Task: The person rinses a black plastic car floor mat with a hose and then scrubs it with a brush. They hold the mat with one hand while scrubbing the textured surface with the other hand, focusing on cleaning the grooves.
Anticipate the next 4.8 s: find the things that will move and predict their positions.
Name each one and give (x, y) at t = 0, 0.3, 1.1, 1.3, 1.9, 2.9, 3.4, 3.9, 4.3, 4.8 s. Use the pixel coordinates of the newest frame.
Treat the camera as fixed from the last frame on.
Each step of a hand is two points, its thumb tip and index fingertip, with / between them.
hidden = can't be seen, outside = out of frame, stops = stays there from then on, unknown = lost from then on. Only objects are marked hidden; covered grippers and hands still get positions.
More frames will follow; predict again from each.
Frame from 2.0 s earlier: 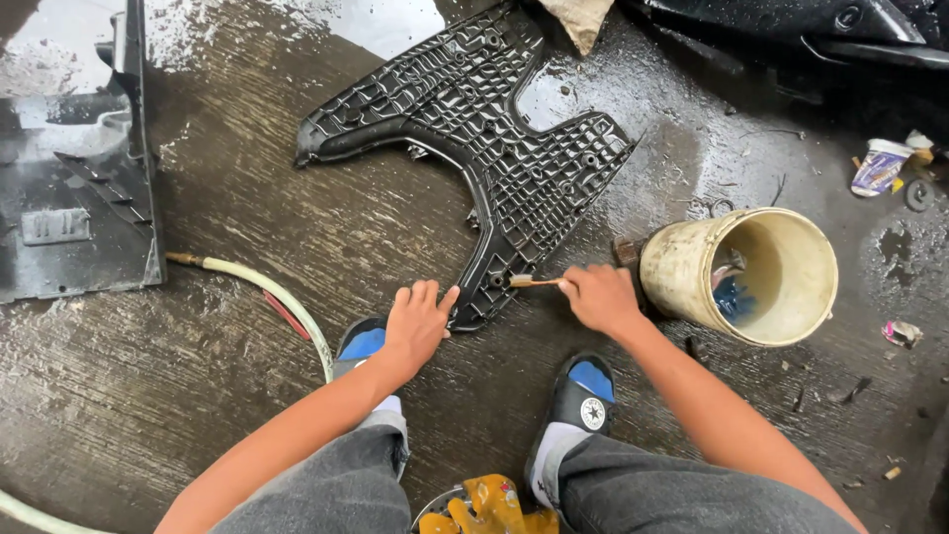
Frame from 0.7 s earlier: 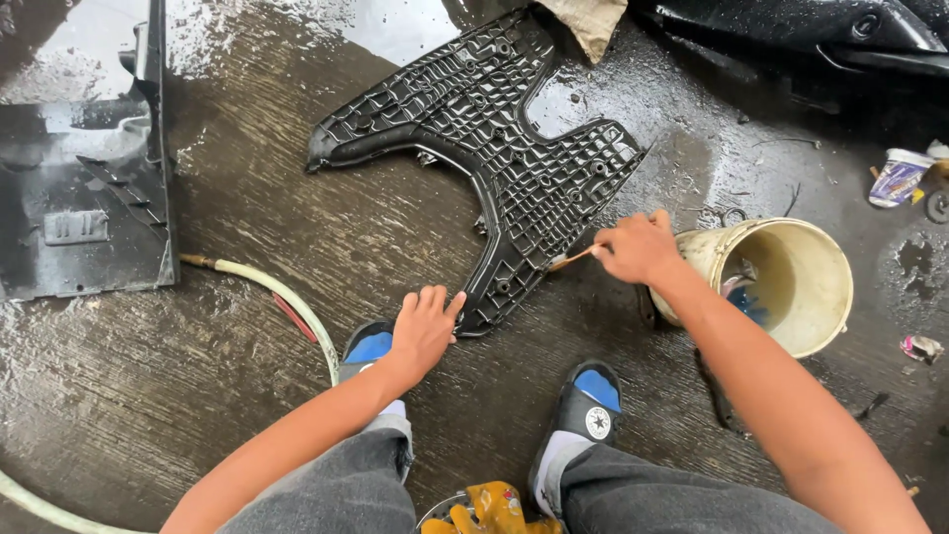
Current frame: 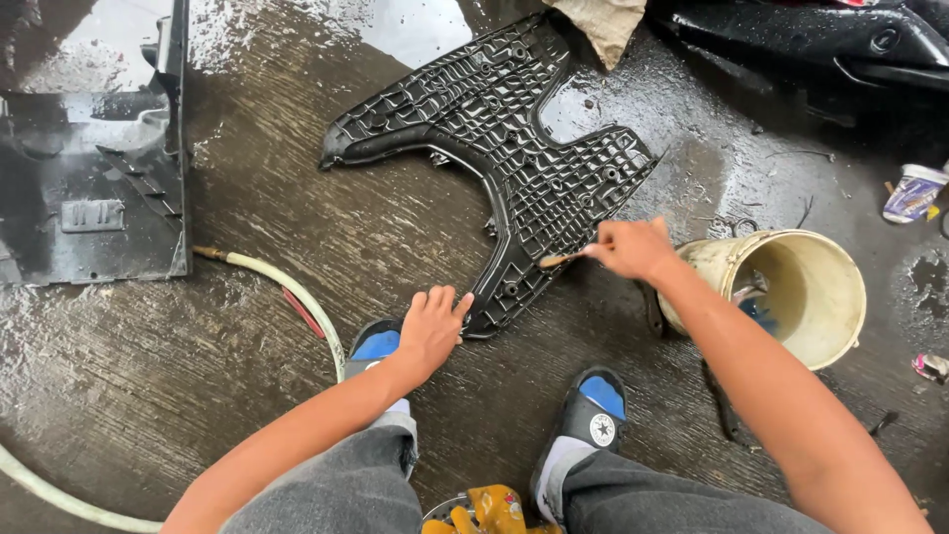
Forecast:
orange toothbrush: (578, 255) (583, 250) (579, 244) (565, 251) (581, 240) (574, 243) (584, 266) (583, 238) (549, 230) (513, 204)
left hand: (458, 340)/(468, 294) (458, 339)/(466, 294) (458, 339)/(467, 293) (457, 339)/(466, 294) (457, 340)/(466, 294) (457, 339)/(465, 293) (494, 342)/(502, 271) (503, 343)/(502, 276) (470, 334)/(479, 268) (445, 328)/(469, 277)
right hand: (588, 248)/(606, 251) (588, 246)/(604, 249) (586, 245)/(598, 249) (572, 251)/(586, 255) (591, 242)/(604, 246) (584, 246)/(598, 253) (609, 286)/(610, 270) (611, 237)/(617, 230) (579, 234)/(569, 231) (546, 204)/(529, 203)

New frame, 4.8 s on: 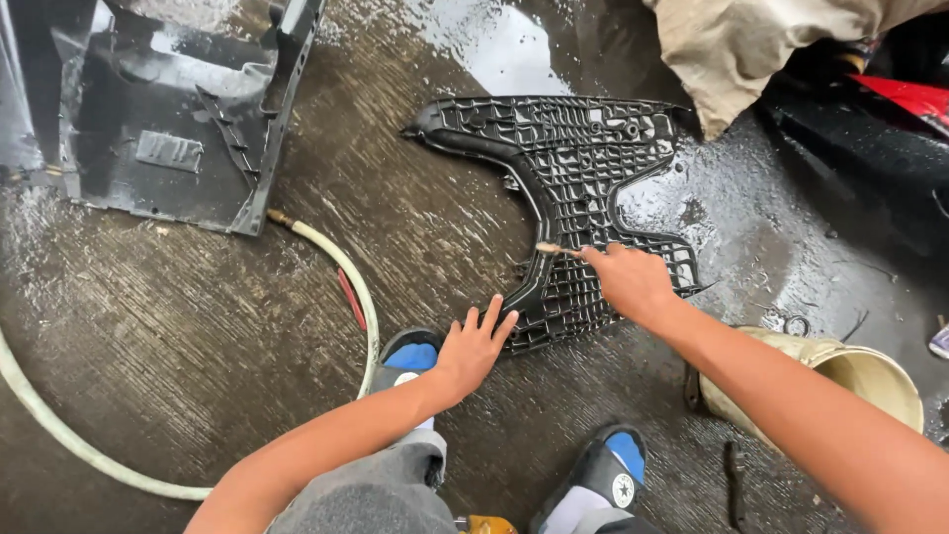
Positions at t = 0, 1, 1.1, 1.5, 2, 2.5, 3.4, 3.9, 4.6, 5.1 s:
orange toothbrush: (575, 254) (559, 283) (557, 276) (567, 272) (575, 262) (561, 247) (556, 272) (556, 272) (555, 277) (573, 242)
left hand: (474, 357)/(511, 312) (484, 358)/(510, 315) (493, 371)/(509, 316) (489, 356)/(505, 314) stops
right hand: (609, 263)/(591, 257) (594, 295)/(575, 290) (589, 286)/(573, 283) (602, 282)/(577, 276) (613, 281)/(588, 265) (592, 258)/(572, 251) (589, 278)/(568, 272) (584, 268)/(578, 271) (584, 270)/(575, 274) (602, 253)/(594, 253)

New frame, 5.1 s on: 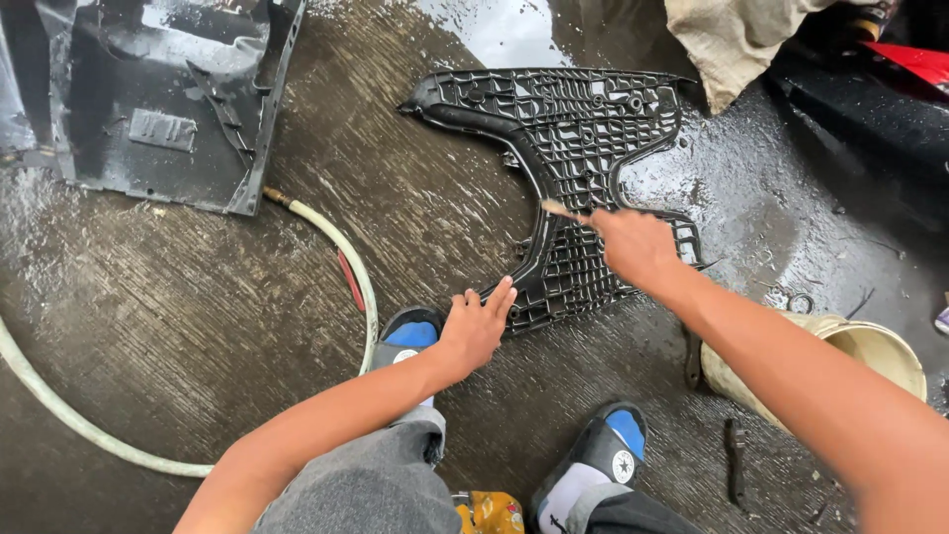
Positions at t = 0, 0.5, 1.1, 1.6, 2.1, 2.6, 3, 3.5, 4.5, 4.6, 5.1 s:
orange toothbrush: (580, 218) (560, 175) (551, 161) (538, 160) (543, 168) (562, 196) (560, 202) (538, 150) (496, 127) (474, 121) (531, 138)
right hand: (609, 230)/(601, 229) (578, 196)/(577, 195) (578, 189)/(570, 178) (561, 173)/(557, 172) (568, 186)/(565, 184) (588, 217)/(587, 216) (588, 217)/(582, 212) (560, 168)/(559, 165) (522, 140)/(520, 138) (498, 132)/(494, 128) (556, 152)/(554, 150)

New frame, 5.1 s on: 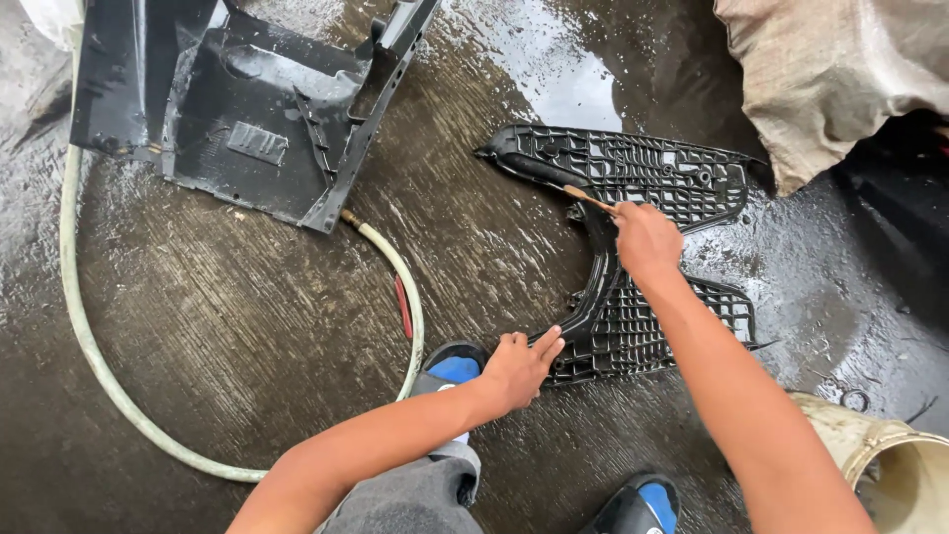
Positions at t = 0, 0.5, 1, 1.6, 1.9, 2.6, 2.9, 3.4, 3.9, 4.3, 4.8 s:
black ribbed plastic floor mat: (639, 245) (639, 243) (648, 242) (649, 243) (653, 243) (657, 274) (651, 271) (654, 277) (683, 278) (676, 272) (669, 262)
orange toothbrush: (598, 203) (600, 202) (615, 194) (592, 186) (558, 178) (656, 264) (656, 327) (666, 396) (733, 474) (712, 474) (712, 474)
dark-handled paintbrush: (748, 464) (748, 464) (748, 464) (748, 464) (748, 464) (748, 464) (748, 464) (748, 464) (748, 464) (747, 450) outside
left hand: (536, 389)/(557, 341) (533, 390)/(557, 340) (535, 388)/(559, 334) (490, 194)/(496, 156) (491, 186)/(494, 151) (565, 358)/(568, 329) (560, 385)/(570, 354) (553, 408)/(568, 358) (570, 407)/(583, 358) (569, 411)/(584, 368) (574, 413)/(580, 360)
right hand: (621, 221)/(618, 218) (622, 220)/(621, 217) (636, 216)/(636, 211) (610, 206)/(608, 203) (575, 196)/(573, 194) (678, 278)/(679, 279) (680, 341)/(680, 339) (685, 410)/(686, 407) (750, 490)/(746, 471) (724, 474)/(753, 467) outside

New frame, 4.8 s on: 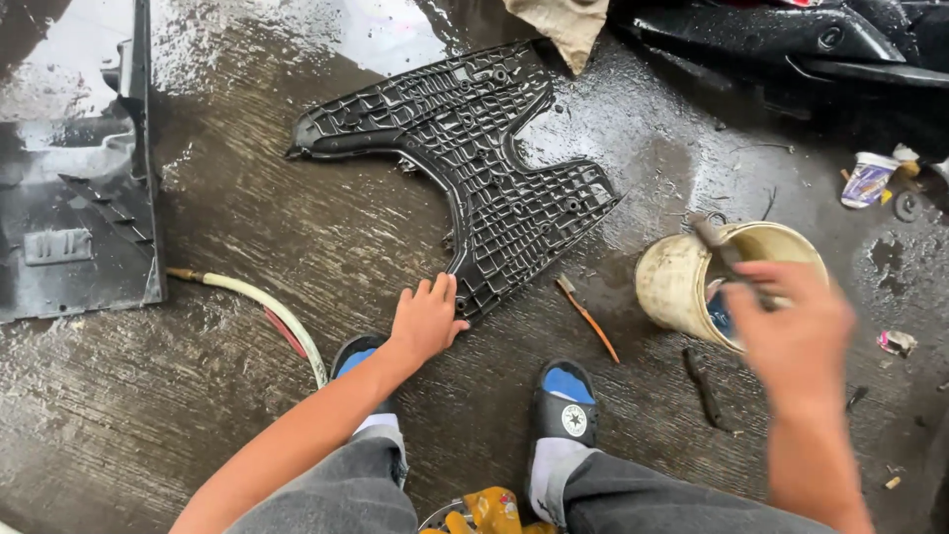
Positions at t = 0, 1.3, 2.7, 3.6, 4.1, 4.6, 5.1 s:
dark-handled paintbrush: (733, 261) (589, 244) (505, 285) (509, 274) (526, 275) (521, 290) (522, 289)
right hand: (736, 293)/(746, 267) (579, 249)/(590, 246) (501, 292)/(503, 294) (505, 282)/(511, 281) (523, 279)/(525, 283) (517, 295)/(519, 302) (521, 295)/(522, 301)

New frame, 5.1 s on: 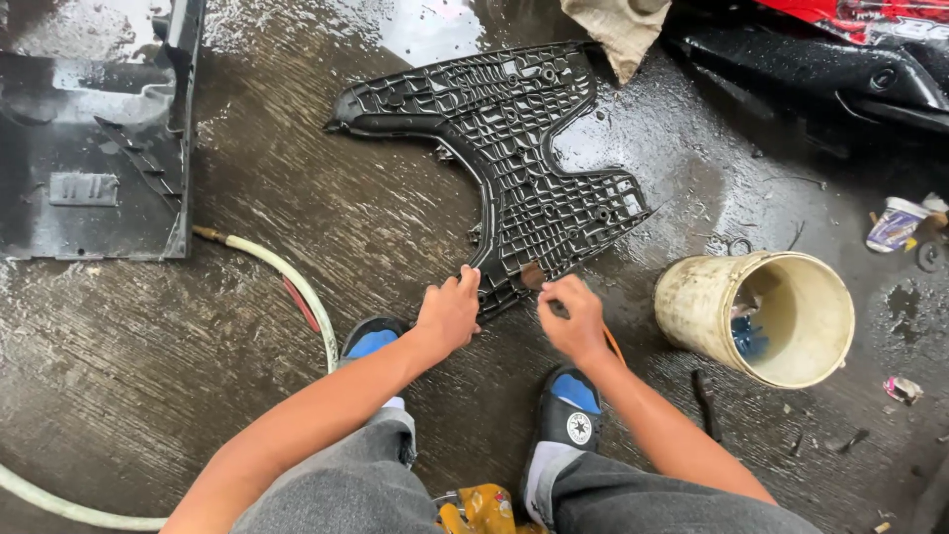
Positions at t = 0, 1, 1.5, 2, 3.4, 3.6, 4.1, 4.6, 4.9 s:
dark-handled paintbrush: (546, 292) (566, 299) (587, 285) (588, 286) (565, 280) (584, 263) (582, 264) (588, 251) (576, 258)
right hand: (543, 298)/(545, 304) (562, 306)/(565, 310) (585, 290)/(589, 296) (585, 293)/(589, 296) (557, 287)/(562, 287) (580, 267)/(583, 272) (577, 269)/(581, 274) (583, 259)/(588, 262) (570, 263)/(577, 267)

